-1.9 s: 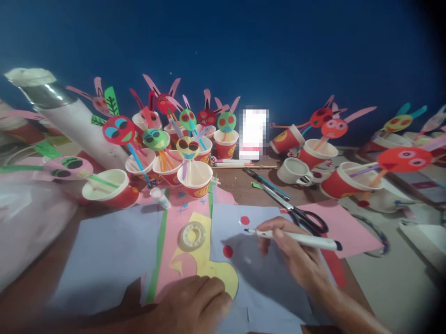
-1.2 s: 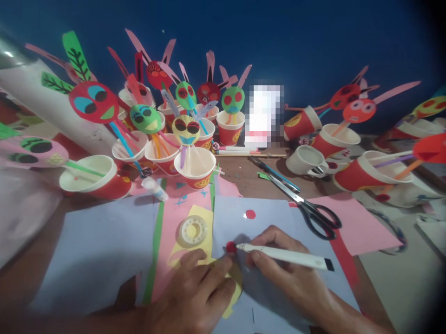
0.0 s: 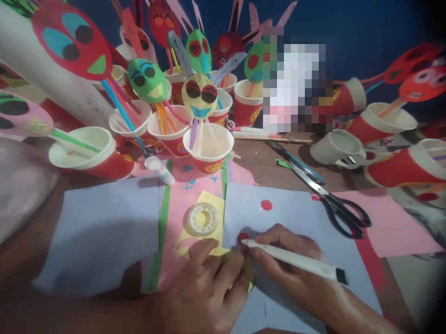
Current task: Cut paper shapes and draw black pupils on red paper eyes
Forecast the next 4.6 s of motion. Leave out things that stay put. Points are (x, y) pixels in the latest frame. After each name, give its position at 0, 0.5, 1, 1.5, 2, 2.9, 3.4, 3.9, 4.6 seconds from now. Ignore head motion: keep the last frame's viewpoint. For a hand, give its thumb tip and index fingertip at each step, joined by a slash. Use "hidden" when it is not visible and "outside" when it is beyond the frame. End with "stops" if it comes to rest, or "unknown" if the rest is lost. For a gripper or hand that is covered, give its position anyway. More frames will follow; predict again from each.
white marker with black tip: (293, 259) (293, 259) (300, 260) (307, 263) (333, 266) (285, 272) (282, 270) (319, 267) (310, 268)
left hand: (241, 295)/(253, 270) (240, 297)/(250, 272) (241, 294)/(246, 274) (240, 295)/(244, 275) (239, 292)/(245, 274) (239, 286)/(251, 272) (232, 284)/(244, 272) (234, 288)/(243, 273) (234, 284)/(240, 275)
right hand: (255, 247)/(254, 251) (255, 246)/(253, 249) (261, 244)/(263, 249) (265, 246)/(269, 252) (285, 248)/(281, 241) (262, 253)/(254, 238) (259, 253)/(251, 239) (279, 251)/(275, 248) (275, 250)/(274, 257)

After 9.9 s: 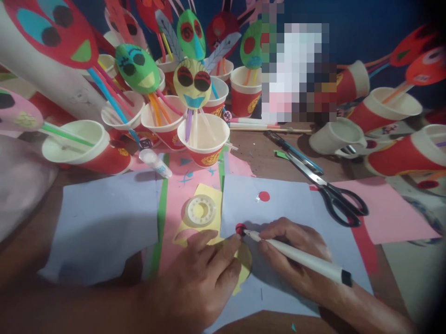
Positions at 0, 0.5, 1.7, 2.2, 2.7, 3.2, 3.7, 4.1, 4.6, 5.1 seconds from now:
left hand: (229, 277)/(237, 262) (229, 277)/(238, 263) (217, 262)/(234, 260) (225, 267)/(234, 260) stops

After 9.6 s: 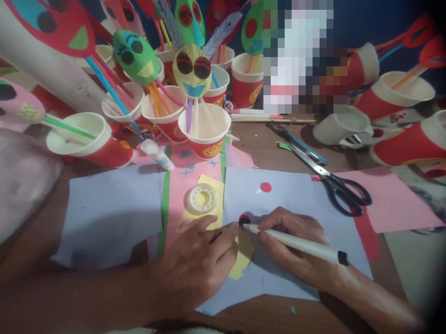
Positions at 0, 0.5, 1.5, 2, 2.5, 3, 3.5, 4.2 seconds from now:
white marker with black tip: (295, 242) (297, 243) (307, 238) (301, 239) (307, 238) (305, 239) (309, 239) (341, 219)
right hand: (267, 232)/(263, 235) (267, 232)/(263, 236) (271, 226)/(271, 231) (268, 228)/(269, 234) (272, 228)/(273, 235) (270, 228)/(271, 233) (272, 226)/(273, 233) (304, 203)/(301, 196)

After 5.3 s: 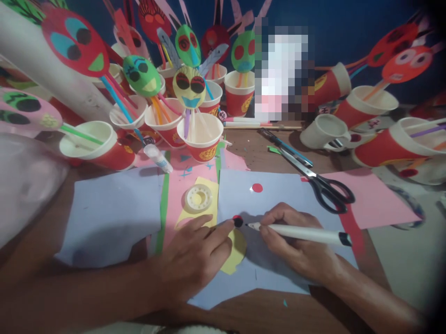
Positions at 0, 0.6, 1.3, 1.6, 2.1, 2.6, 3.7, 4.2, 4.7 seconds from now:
white marker with black tip: (298, 232) (290, 230) (294, 222) (293, 224) (283, 231) (281, 233) (284, 229) (269, 234) (283, 231)
left hand: (225, 248)/(229, 248) (223, 247)/(230, 247) (223, 248)/(230, 247) (224, 246)/(230, 247) (223, 246)/(231, 246) (224, 247)/(231, 245) (222, 242)/(229, 244) (216, 249)/(228, 253) (216, 254)/(226, 261)
right hand: (264, 226)/(265, 231) (258, 225)/(260, 231) (260, 219)/(261, 223) (259, 223)/(260, 226) (253, 228)/(251, 232) (252, 228)/(250, 232) (263, 219)/(250, 212) (258, 228)/(242, 221) (264, 222)/(250, 214)

